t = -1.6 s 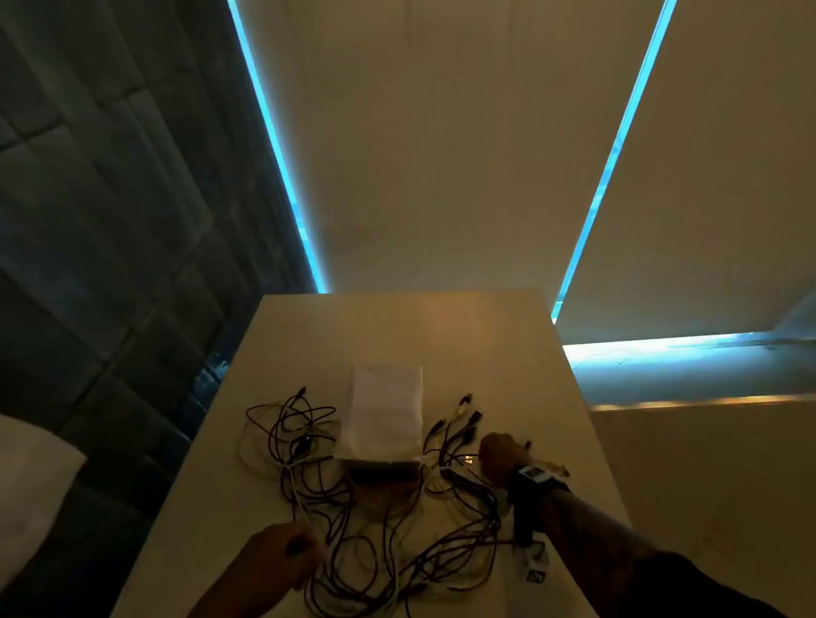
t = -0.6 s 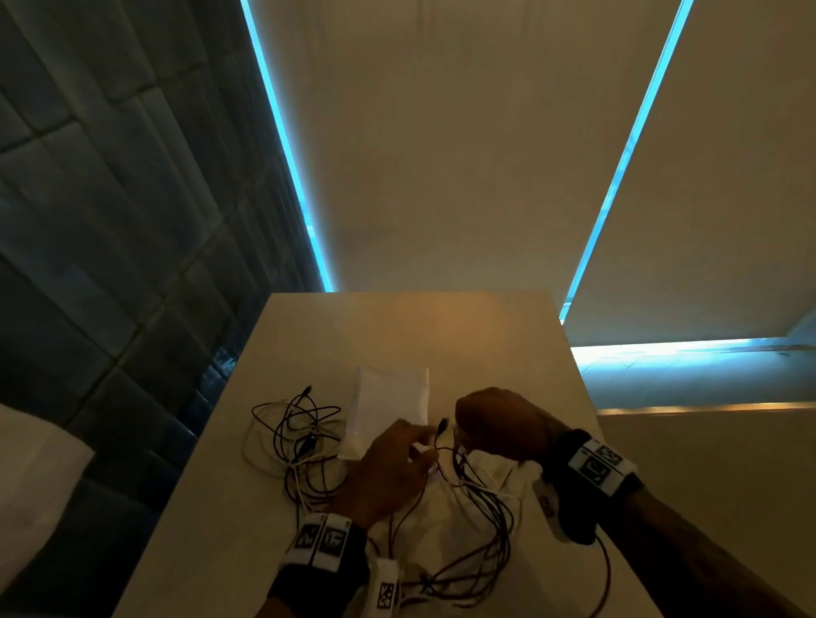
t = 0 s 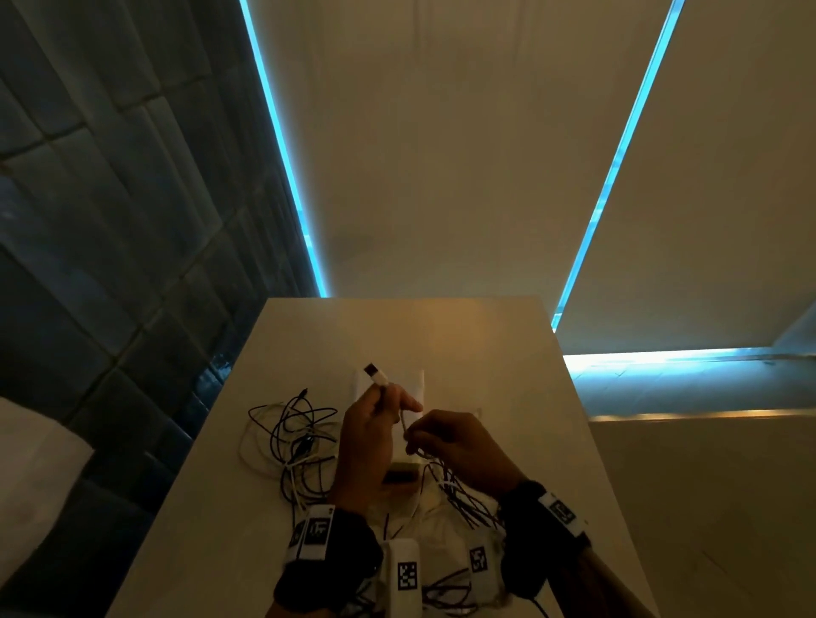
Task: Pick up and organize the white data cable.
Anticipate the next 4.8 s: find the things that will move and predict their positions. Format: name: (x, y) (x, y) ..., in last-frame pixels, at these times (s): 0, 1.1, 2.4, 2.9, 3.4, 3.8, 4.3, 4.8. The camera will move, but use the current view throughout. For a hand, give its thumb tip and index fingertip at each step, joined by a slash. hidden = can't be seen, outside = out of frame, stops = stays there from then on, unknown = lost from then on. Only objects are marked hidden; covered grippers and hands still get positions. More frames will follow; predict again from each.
white USB data cable: (395, 401) (375, 459) (361, 430) (375, 413) (359, 429) (382, 428) (369, 425) (355, 416)
left hand: (389, 385)/(410, 407) (350, 393)/(368, 412) (333, 388)/(346, 409) (346, 400)/(362, 420) (337, 395)/(351, 416) (356, 400)/(368, 426) (342, 396)/(358, 424) (338, 405)/(355, 429)
right hand: (414, 432)/(408, 436) (424, 440)/(421, 464) (397, 467)/(398, 492) (404, 413)/(401, 437) (382, 449)/(380, 474) (398, 462)/(398, 486) (405, 467)/(406, 492) (387, 415)/(382, 437)

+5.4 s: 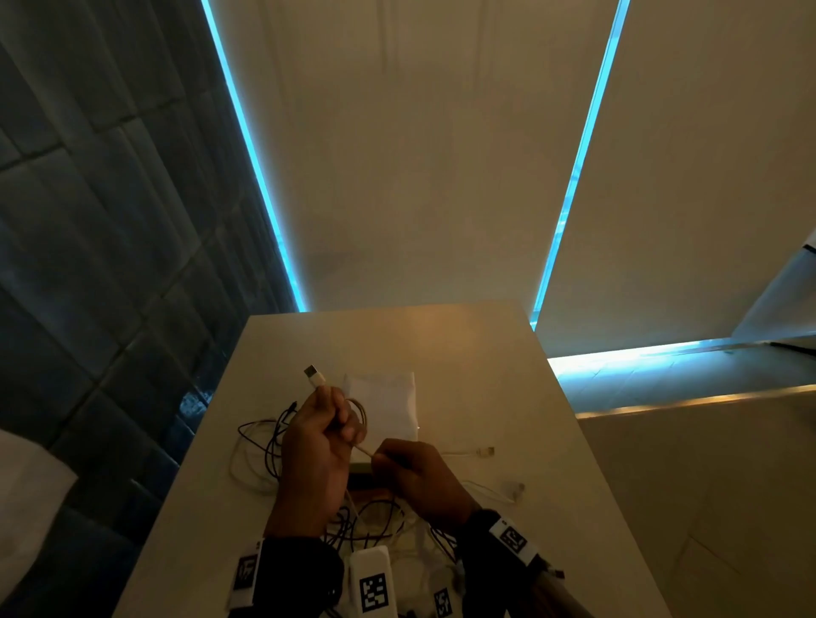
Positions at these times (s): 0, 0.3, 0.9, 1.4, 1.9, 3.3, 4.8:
white USB data cable: (356, 417) (363, 419) (349, 420) (349, 423) (370, 416) (350, 425) (338, 416)
left hand: (325, 388)/(342, 406) (335, 388)/(351, 408) (324, 384)/(342, 405) (325, 400)/(345, 415) (339, 389)/(355, 403) (329, 401)/(349, 422) (302, 388)/(317, 409)
right hand: (382, 455)/(383, 475) (388, 457)/(390, 477) (403, 439)/(404, 458) (368, 431)/(367, 453) (389, 456)/(393, 478) (381, 421)/(377, 441) (381, 479)/(382, 496)

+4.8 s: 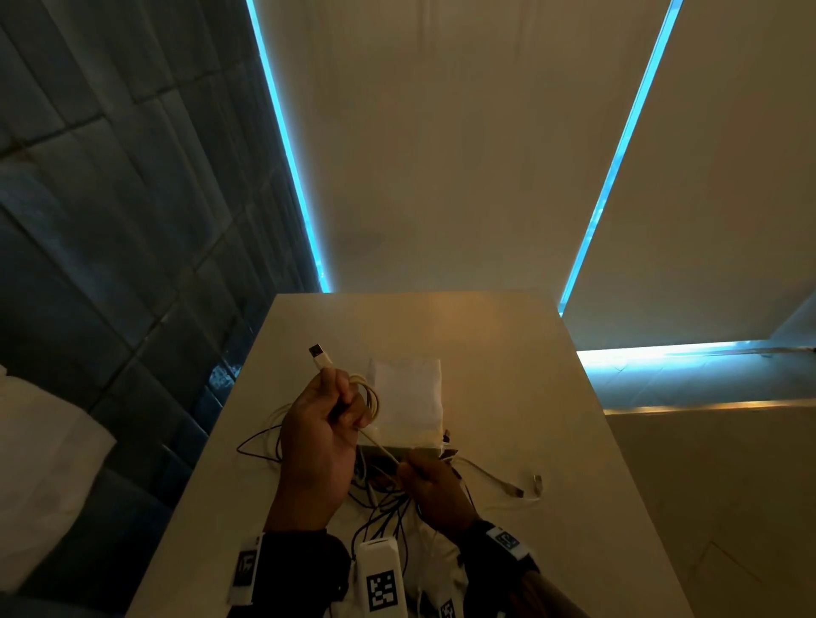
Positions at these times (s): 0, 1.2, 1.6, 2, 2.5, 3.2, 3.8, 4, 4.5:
white USB data cable: (363, 400) (372, 404) (374, 411) (367, 406) (361, 419) (365, 407) (360, 406) (357, 401) (359, 418)
left hand: (330, 371)/(345, 394) (345, 379)/(355, 393) (344, 380)/(358, 397) (332, 374)/(347, 391) (334, 382)/(351, 401) (337, 377)/(355, 397) (328, 379)/(345, 401) (323, 376)/(343, 398) (338, 386)/(351, 413)
right hand: (403, 465)/(403, 482) (388, 441)/(390, 464) (394, 451)/(400, 478) (407, 461)/(403, 483) (407, 422)/(405, 434) (386, 438)/(387, 462) (406, 465)/(408, 488) (411, 470)/(413, 489) (404, 427)/(405, 439)

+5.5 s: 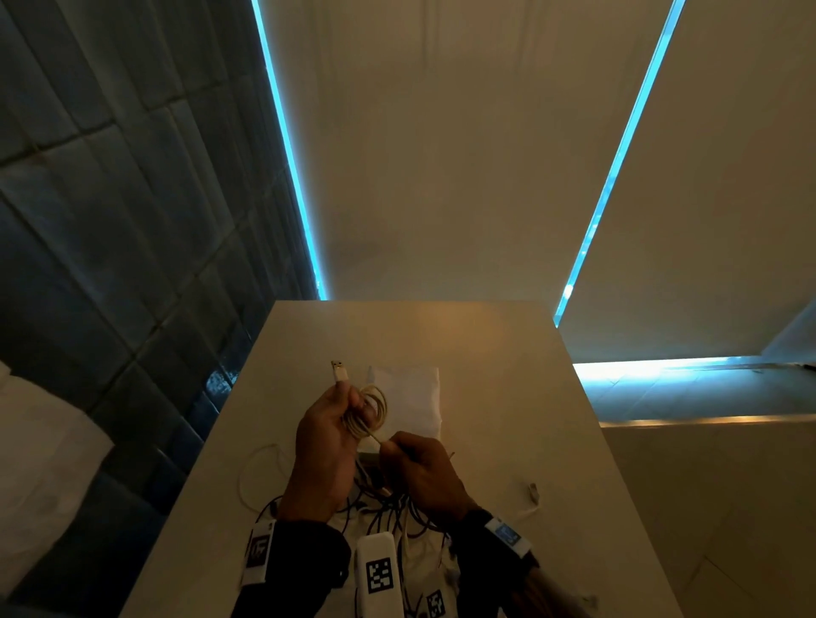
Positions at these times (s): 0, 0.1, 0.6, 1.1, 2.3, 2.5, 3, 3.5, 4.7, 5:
white USB data cable: (367, 410) (362, 406) (357, 398) (349, 411) (365, 429) (371, 419) (362, 409) (344, 399) (355, 409) (356, 410)
left hand: (340, 383)/(356, 402) (333, 380)/(348, 399) (327, 375)/(342, 395) (324, 380)/(337, 405) (360, 410)/(378, 430) (350, 394)/(364, 414) (333, 386)/(345, 403) (314, 379)/(328, 396) (327, 382)/(343, 402) (325, 385)/(340, 407)
right hand: (382, 441)/(386, 468) (388, 451)/(391, 475) (397, 460)/(397, 484) (403, 451)/(405, 468) (376, 423)/(367, 435) (366, 443)/(365, 461) (387, 453)/(393, 479) (398, 466)/(396, 486) (372, 443)/(380, 468) (393, 459)/(399, 482)

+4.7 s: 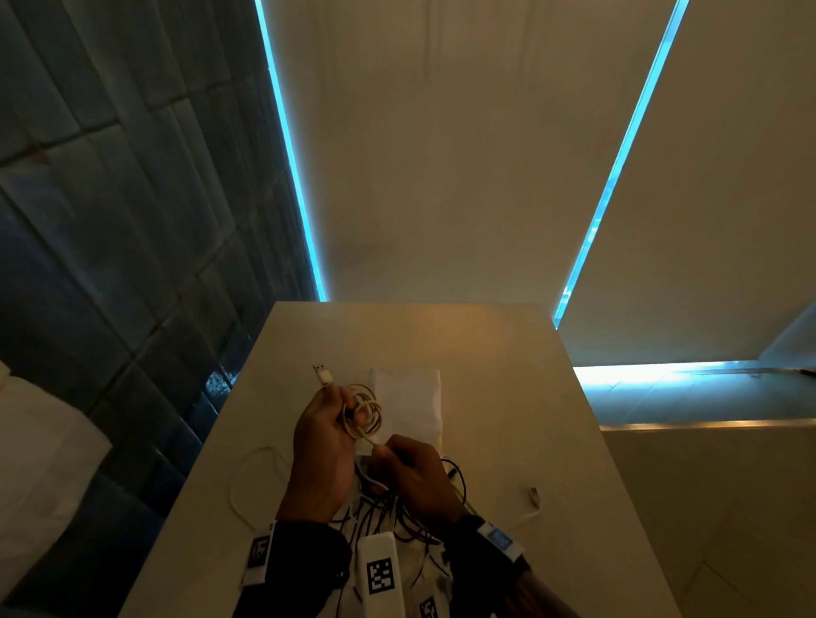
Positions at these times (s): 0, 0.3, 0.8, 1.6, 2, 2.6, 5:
white USB data cable: (360, 412) (360, 412) (346, 396) (382, 408) (381, 409) (326, 399) (377, 399)
left hand: (331, 384)/(347, 404) (330, 386)/(345, 409) (313, 372)/(327, 392) (366, 395)/(371, 408) (371, 402)/(370, 406) (322, 383)/(305, 397) (362, 381)/(354, 393)
right hand: (376, 445)/(383, 471) (396, 462)/(402, 484) (401, 466)/(396, 487) (386, 419)/(384, 443) (380, 430)/(377, 453) (402, 467)/(394, 485) (578, 433)/(565, 455)

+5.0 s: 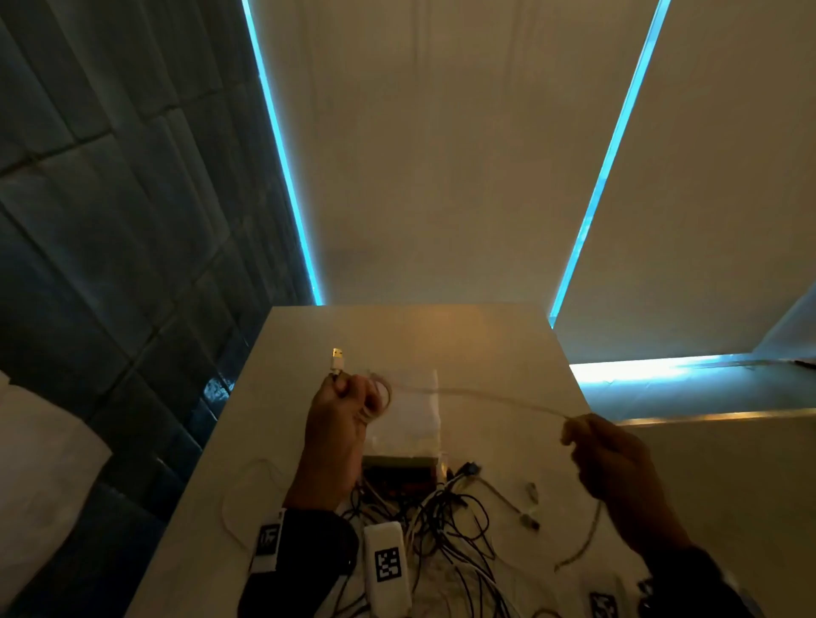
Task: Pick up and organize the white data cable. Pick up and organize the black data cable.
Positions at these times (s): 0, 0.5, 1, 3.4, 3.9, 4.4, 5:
white USB data cable: (375, 395) (327, 397) (406, 396) (357, 400) (362, 405) (384, 408) (378, 389)
white charging cable: (533, 496) (533, 496) (533, 496) (533, 496) (528, 491) (492, 428) (401, 393)
left hand: (360, 378)/(352, 390) (318, 373)/(309, 382) (394, 372)/(382, 389) (346, 366)/(349, 385) (344, 367)/(368, 387) (379, 376)/(402, 385) (388, 364)/(415, 381)

